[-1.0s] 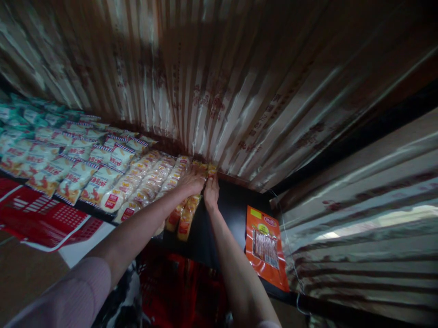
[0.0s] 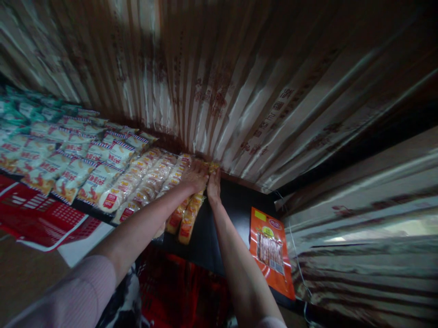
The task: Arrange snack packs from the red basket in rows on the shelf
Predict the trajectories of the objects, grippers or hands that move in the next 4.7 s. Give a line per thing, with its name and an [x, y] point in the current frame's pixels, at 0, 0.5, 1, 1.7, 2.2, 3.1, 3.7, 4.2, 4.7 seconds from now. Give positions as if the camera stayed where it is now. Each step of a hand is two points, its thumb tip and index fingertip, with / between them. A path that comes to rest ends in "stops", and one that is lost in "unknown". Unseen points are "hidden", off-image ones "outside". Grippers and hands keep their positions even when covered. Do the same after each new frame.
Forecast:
left hand: [207, 175]/[206, 167] [203, 176]/[203, 166] [154, 234]/[153, 213] [143, 223]/[137, 205] [145, 226]/[139, 206] [153, 238]/[151, 217] [161, 241]/[160, 219] [176, 239]/[180, 219] [174, 239]/[175, 217]
right hand: [216, 172]/[217, 167] [221, 180]/[222, 172] [179, 219]/[191, 203] [163, 226]/[169, 210] [169, 224]/[179, 207] [183, 243]/[191, 227] [185, 237]/[190, 225] [189, 234]/[194, 221] [189, 240]/[193, 227]

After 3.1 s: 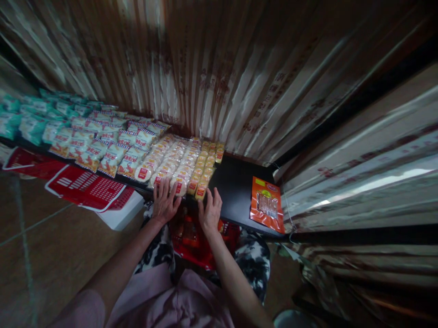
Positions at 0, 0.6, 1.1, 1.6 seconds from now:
left hand: [179, 198]/[176, 183] [186, 199]/[184, 184] [197, 198]/[198, 184] [195, 198]/[195, 183]

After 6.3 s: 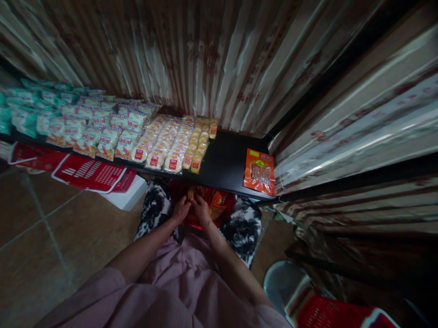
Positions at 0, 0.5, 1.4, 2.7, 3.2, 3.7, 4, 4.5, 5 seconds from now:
small yellow snack pack with red label: [191, 194] [192, 198] [193, 201] [196, 204] [203, 203] [199, 203] [196, 203] [193, 206] [193, 206]
right hand: [192, 199]/[191, 196] [194, 204]/[194, 197] [198, 205]/[200, 199] [195, 209]/[200, 205] [200, 207]/[205, 204] [201, 210]/[203, 206] [199, 211]/[199, 207] [197, 215]/[193, 213] [196, 218]/[196, 206]

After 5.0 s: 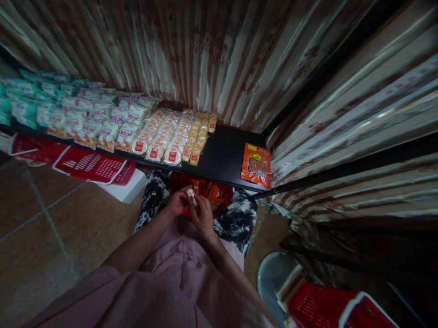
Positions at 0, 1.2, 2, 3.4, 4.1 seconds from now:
small yellow snack pack with red label: [192, 197] [196, 193] [208, 185] [214, 162] [215, 155]
left hand: [186, 198]/[191, 185] [198, 199]/[198, 191] [203, 193]/[206, 186] [207, 170]/[210, 165] [212, 164]/[212, 157]
right hand: [194, 207]/[194, 196] [195, 205]/[197, 196] [209, 193]/[213, 185] [216, 169]/[216, 171] [218, 161]/[217, 162]

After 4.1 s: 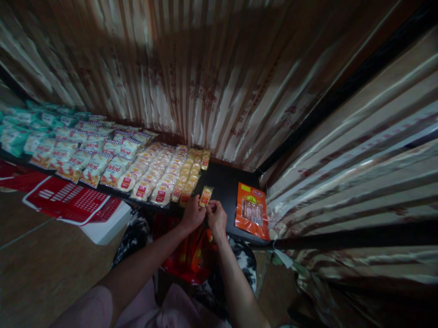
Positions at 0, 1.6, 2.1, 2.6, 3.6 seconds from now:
small yellow snack pack with red label: [205, 197] [209, 174] [208, 170] [206, 168] [205, 167]
left hand: [202, 207]/[203, 198] [213, 187]/[217, 183] unknown
right hand: [208, 205]/[208, 205] [211, 184]/[211, 181] [211, 179]/[210, 175] stops

